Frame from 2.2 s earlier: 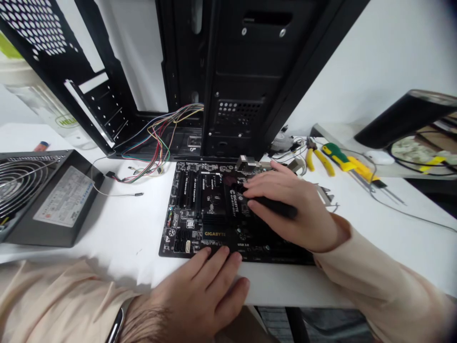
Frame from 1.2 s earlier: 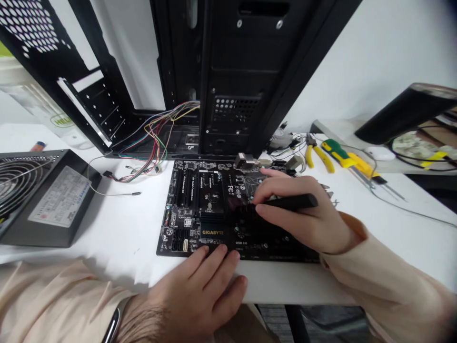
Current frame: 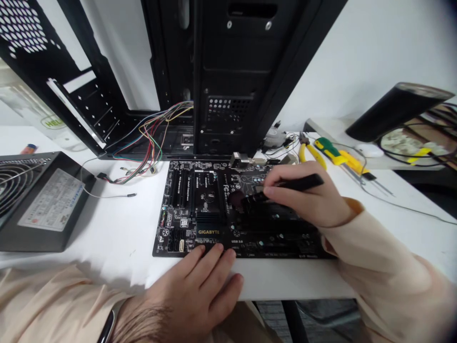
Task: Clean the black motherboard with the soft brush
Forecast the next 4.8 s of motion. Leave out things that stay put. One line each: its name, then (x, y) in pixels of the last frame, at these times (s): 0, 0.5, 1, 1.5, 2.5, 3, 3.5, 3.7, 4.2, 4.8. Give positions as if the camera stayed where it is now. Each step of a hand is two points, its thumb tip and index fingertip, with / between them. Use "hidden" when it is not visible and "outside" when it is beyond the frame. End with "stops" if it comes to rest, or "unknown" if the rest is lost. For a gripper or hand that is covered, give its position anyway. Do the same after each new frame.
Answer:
black-handled soft brush: (275, 190) (284, 176) (276, 173) (281, 176) (285, 170) (306, 164) (294, 163) (310, 159) (306, 161) (317, 158)
right hand: (260, 184)/(267, 193) (269, 172)/(274, 181) (268, 170)/(275, 180) (271, 169)/(280, 182) (278, 163)/(284, 173) (287, 157)/(291, 167) (289, 156)/(293, 165) (298, 151)/(299, 162) (299, 152)/(305, 164) (308, 148)/(306, 157)

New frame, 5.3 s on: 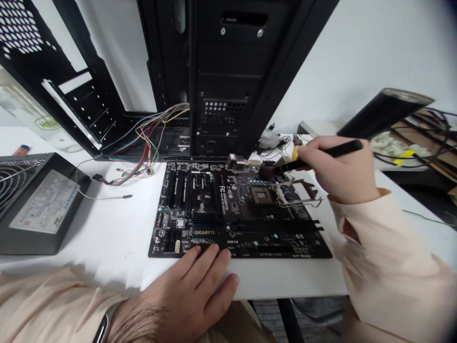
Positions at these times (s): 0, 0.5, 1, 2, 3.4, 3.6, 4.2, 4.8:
black-handled soft brush: (308, 159) (343, 141) (296, 166) (313, 143) (296, 177) (320, 176) (297, 195) (308, 194)
right hand: (299, 151)/(299, 161) (332, 143)/(323, 141) (289, 172)/(291, 172) (307, 145)/(304, 146) (304, 152)/(296, 171) (298, 157)/(303, 179) (304, 177)/(295, 195) (286, 178)/(289, 201)

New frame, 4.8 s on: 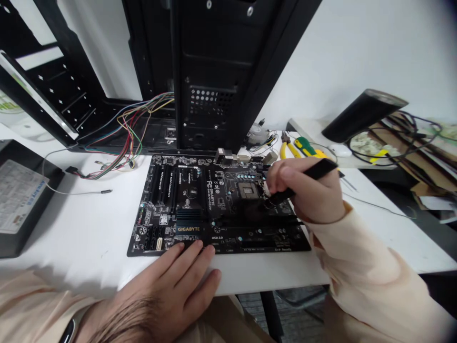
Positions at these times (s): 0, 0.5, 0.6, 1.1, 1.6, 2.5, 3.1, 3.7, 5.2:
black-handled soft brush: (291, 191) (293, 196) (291, 194) (291, 189) (249, 226) (280, 224) (268, 218) (277, 214) (300, 213)
right hand: (270, 174)/(272, 197) (271, 179)/(283, 202) (265, 183)/(283, 204) (257, 189)/(275, 203) (237, 241)/(238, 231) (252, 225)/(264, 236) (248, 218)/(257, 230) (256, 214)/(265, 223) (280, 223)/(291, 225)

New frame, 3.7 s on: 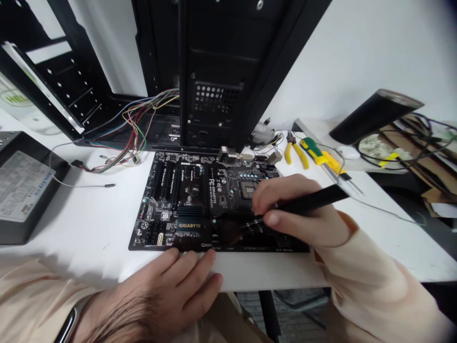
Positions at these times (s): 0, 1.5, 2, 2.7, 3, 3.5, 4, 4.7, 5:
black-handled soft brush: (278, 212) (303, 213) (309, 218) (305, 210) (304, 209) (304, 209) (299, 214) (301, 199) (323, 207)
left hand: (202, 296)/(216, 277) (202, 293)/(216, 278) (202, 294)/(216, 278) (201, 294)/(215, 278) (202, 293)/(216, 279) (201, 293)/(217, 278) (201, 294)/(217, 278) (200, 293)/(217, 277) (211, 273)/(234, 243)
right hand: (258, 212)/(266, 222) (282, 222)/(293, 224) (287, 225)/(299, 226) (277, 215)/(286, 220) (276, 215)/(289, 220) (278, 213)/(300, 216) (283, 218)/(302, 216) (302, 207)/(281, 208) (292, 219)/(301, 218)

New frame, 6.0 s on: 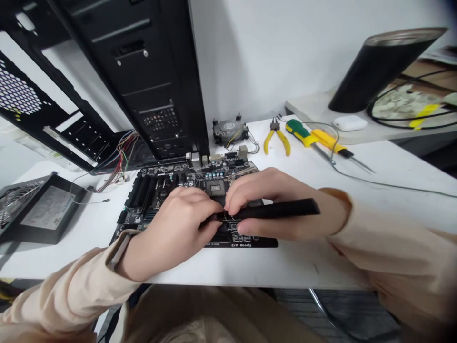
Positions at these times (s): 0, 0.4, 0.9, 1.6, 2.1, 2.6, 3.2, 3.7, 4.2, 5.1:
black-handled soft brush: (257, 212) (258, 215) (255, 223) (253, 223) (256, 222) (266, 220) (280, 221) (294, 215) (300, 196) (293, 199)
left hand: (217, 217)/(219, 221) (219, 224)/(223, 228) (209, 224)/(220, 227) (212, 228)/(220, 233) (213, 229)/(219, 235) (215, 230)/(223, 235) (217, 238)/(223, 232) (218, 239)/(223, 232) (220, 241)/(224, 230) (221, 243)/(224, 229)
right hand: (237, 229)/(236, 221) (241, 232)/(240, 227) (245, 235)/(232, 233) (250, 233)/(239, 239) (254, 233)/(241, 239) (263, 230)/(254, 238) (276, 236)/(290, 242) (279, 230)/(293, 247) (270, 211)/(284, 225) (261, 204)/(298, 211)

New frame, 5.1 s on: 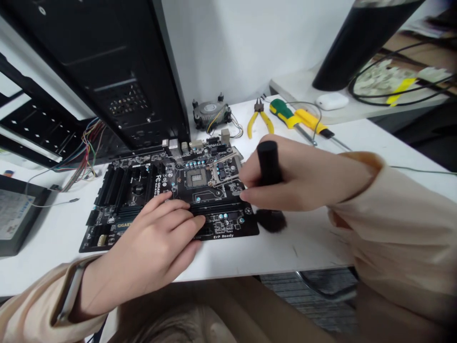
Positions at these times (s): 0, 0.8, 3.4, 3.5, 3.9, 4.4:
black-handled soft brush: (271, 186) (284, 172) (113, 142) (116, 144) (128, 148) (133, 144)
right hand: (238, 194)/(276, 199) (244, 183)/(283, 187) (107, 147)/(116, 152) (106, 148)/(117, 155) (119, 150)/(128, 153) (123, 143)/(136, 149)

